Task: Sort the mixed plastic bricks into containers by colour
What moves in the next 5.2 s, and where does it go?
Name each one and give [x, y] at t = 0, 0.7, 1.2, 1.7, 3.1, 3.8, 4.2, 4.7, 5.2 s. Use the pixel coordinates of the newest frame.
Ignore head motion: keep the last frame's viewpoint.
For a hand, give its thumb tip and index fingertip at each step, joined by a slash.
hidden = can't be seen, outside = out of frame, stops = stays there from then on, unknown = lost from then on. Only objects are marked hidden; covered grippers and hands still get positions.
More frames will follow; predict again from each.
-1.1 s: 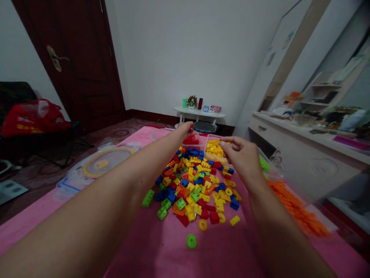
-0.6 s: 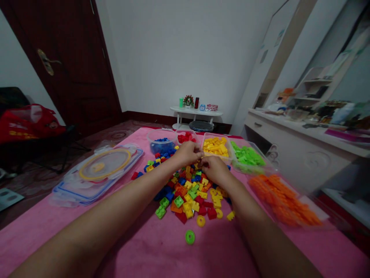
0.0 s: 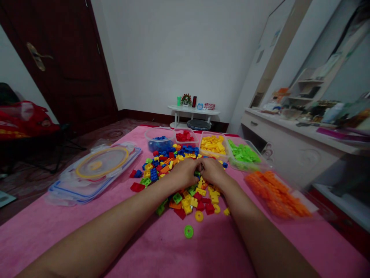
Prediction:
handful of blue bricks: hidden [194, 173] hidden hidden [164, 137] hidden hidden hidden hidden
left hand: [196, 178]/[200, 171] [192, 175]/[197, 172] [190, 173]/[197, 173] unknown
right hand: [203, 170]/[199, 169] [219, 182]/[215, 180] [215, 185]/[212, 179] [202, 151]/[200, 148] [200, 147]/[196, 146] [194, 151]/[188, 151] [193, 152]/[189, 150] [193, 153]/[188, 152] [195, 149]/[190, 149]

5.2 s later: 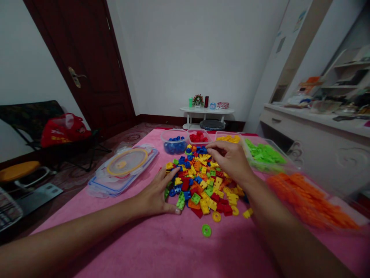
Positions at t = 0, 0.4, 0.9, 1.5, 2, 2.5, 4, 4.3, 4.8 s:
pile of mixed plastic bricks: [202, 183] [214, 179] [201, 174] [196, 184] stops
handful of yellow bricks: hidden hidden hidden hidden [205, 172] [209, 180] hidden hidden hidden
left hand: [179, 214]/[179, 169] [219, 188]/[219, 168] [245, 201]/[247, 192] [199, 161]/[201, 159] [202, 162]/[204, 162] [200, 184]/[203, 180] [203, 155]/[207, 151] [211, 172]/[217, 170] [209, 174]/[216, 175]
right hand: [210, 149]/[205, 148] [237, 133]/[233, 133] [239, 133]/[234, 133] [220, 172]/[213, 168] [206, 179]/[204, 175] [219, 193]/[212, 184] [225, 126]/[231, 127] [236, 158]/[233, 158] [243, 166]/[241, 164]

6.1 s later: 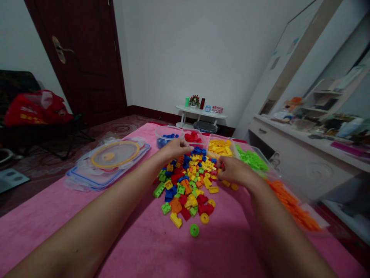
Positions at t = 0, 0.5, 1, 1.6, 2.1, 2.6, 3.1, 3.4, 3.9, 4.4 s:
handful of blue bricks: [186, 151] [198, 162] [169, 135] hidden hidden hidden hidden hidden hidden hidden
left hand: [194, 150]/[189, 152] [204, 151]/[206, 157] [180, 118]/[177, 120] [200, 150]/[201, 151] [200, 151]/[202, 155] [202, 155]/[204, 154] [204, 156]/[204, 155] [204, 157]/[204, 155] [201, 160]/[201, 155] [197, 159]/[199, 157]
right hand: [220, 174]/[218, 168] [212, 149]/[211, 148] [227, 152]/[225, 153] [220, 165]/[217, 160] [219, 168]/[216, 165] [220, 161]/[219, 164] [219, 160]/[216, 162] [216, 160]/[215, 163] [216, 157]/[213, 157] [199, 146]/[197, 144]

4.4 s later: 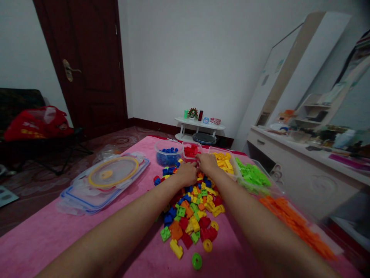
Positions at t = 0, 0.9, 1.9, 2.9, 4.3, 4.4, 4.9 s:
clear container of red bricks: [192, 152] [196, 161] stops
left hand: [197, 174]/[199, 172] [196, 184]/[203, 179] [203, 169]/[204, 167] [194, 176]/[195, 174] [197, 167]/[204, 171] [197, 164]/[205, 172] [195, 162]/[201, 169]
right hand: [199, 161]/[196, 158] [210, 172]/[205, 171] [199, 179]/[196, 165] [236, 187]/[233, 183] [224, 174]/[224, 169] [220, 171]/[220, 164] [214, 164]/[212, 164]

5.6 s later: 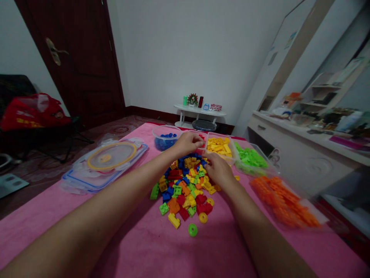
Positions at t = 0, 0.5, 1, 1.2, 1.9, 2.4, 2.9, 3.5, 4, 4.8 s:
handful of blue bricks: hidden hidden [193, 168] [186, 145] [192, 166] [198, 157] [191, 161] [167, 131] hidden hidden
left hand: [202, 143]/[203, 144] [179, 172]/[191, 163] [180, 166]/[186, 161] [189, 152]/[190, 151] [176, 171]/[176, 166] [197, 145]/[204, 153] [198, 147]/[200, 154] [176, 115]/[174, 118] [192, 164]/[194, 161] [182, 170]/[186, 166]
right hand: [207, 163]/[202, 156] [195, 164]/[192, 162] [193, 170]/[191, 170] [200, 161]/[198, 161] [188, 169]/[188, 169] [198, 153]/[197, 149] [197, 152]/[196, 146] [217, 143]/[213, 142] [215, 159]/[211, 158] [219, 190]/[213, 183]

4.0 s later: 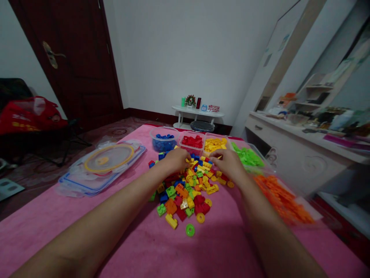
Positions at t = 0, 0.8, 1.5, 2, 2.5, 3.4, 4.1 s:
handful of yellow bricks: hidden [214, 181] [203, 157] [194, 160] hidden hidden hidden
left hand: [189, 164]/[192, 162] [180, 171]/[184, 167] [186, 140]/[190, 143] [197, 141]/[205, 146] [197, 141]/[200, 141] [202, 179]/[207, 175] [204, 176]/[201, 177]
right hand: [212, 159]/[209, 158] [216, 190]/[211, 183] [203, 149]/[206, 151] [194, 152]/[195, 151] unknown

